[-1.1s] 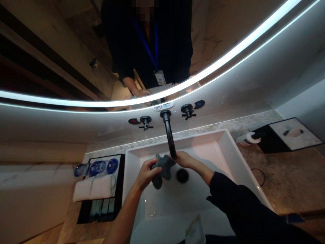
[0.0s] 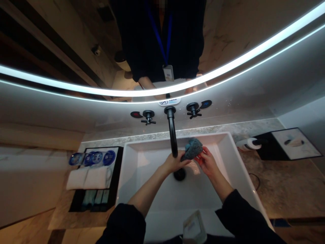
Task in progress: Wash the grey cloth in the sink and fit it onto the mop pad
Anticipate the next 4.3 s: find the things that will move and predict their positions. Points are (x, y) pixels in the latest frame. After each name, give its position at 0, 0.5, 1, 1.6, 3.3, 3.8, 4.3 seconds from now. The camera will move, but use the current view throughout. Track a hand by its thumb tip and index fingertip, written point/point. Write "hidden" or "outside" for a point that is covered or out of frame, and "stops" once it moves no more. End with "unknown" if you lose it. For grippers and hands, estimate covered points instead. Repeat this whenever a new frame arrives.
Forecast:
grey cloth: (192, 150) (182, 155) (175, 165) (195, 158) (133, 177) (122, 169) (174, 160)
left hand: (190, 162)/(187, 158) (172, 163)/(175, 161) (168, 167)/(170, 165) (186, 169)/(183, 163) (125, 176)/(126, 153) unknown
right hand: (198, 152)/(201, 149) (191, 157)/(192, 155) (180, 167)/(176, 164) (203, 156)/(203, 155) unknown

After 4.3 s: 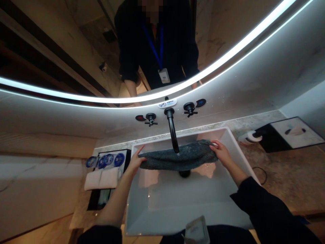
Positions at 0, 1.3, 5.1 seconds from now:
grey cloth: (178, 157) (179, 158) (183, 170)
left hand: (147, 160)/(145, 147) (189, 162)/(188, 155) (183, 154)/(182, 149)
right hand: (209, 148)/(207, 145) (194, 138)/(194, 141) (184, 150)/(182, 155)

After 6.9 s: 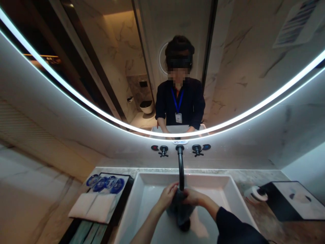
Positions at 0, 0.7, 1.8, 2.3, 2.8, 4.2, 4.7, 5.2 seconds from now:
grey cloth: (179, 205) (186, 203) (188, 205) (190, 213) (180, 212) (162, 210) (185, 211) (183, 213)
left hand: (177, 186)/(180, 185) (174, 195)/(168, 200) (179, 179)/(180, 182) (178, 219)/(180, 212) (172, 192)/(170, 199) (147, 194)/(144, 200) (155, 186)/(154, 187) (161, 206)/(162, 197)
right hand: (185, 206)/(182, 204) (203, 194)/(196, 193) (179, 184)/(176, 190) (185, 200)/(185, 202) (200, 222)/(199, 217) unknown

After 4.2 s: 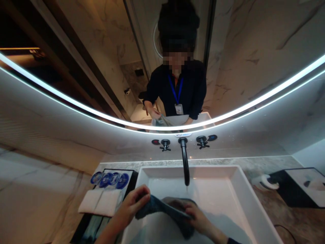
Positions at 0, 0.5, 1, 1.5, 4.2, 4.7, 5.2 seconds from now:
grey cloth: (167, 210) (191, 203) (189, 202) (188, 197) (190, 199) (196, 188) (191, 192)
left hand: (149, 195)/(146, 199) (158, 180)/(157, 181) (167, 197)/(167, 189) (168, 199)/(165, 186) (190, 185)/(190, 184) (195, 182)/(197, 180) (189, 185)/(186, 180)

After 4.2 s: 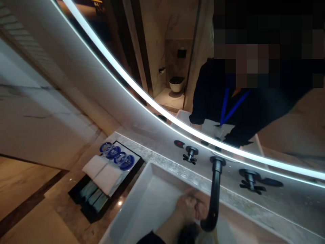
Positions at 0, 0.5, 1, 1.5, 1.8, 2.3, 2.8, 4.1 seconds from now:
grey cloth: (192, 229) (210, 230) (197, 223) (202, 222) (207, 234) (188, 220) (200, 234) (191, 225)
left hand: (197, 211)/(196, 209) (211, 222)/(214, 219) (198, 214)/(194, 202) (193, 214)/(198, 195) (198, 221)/(197, 218) (177, 209)/(171, 207) (179, 206)/(178, 200) (172, 210)/(174, 196)

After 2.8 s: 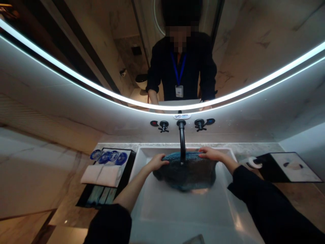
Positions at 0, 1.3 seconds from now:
left hand: (168, 163)/(167, 161) (167, 172)/(167, 164)
right hand: (199, 157)/(198, 156) (193, 171)/(191, 169)

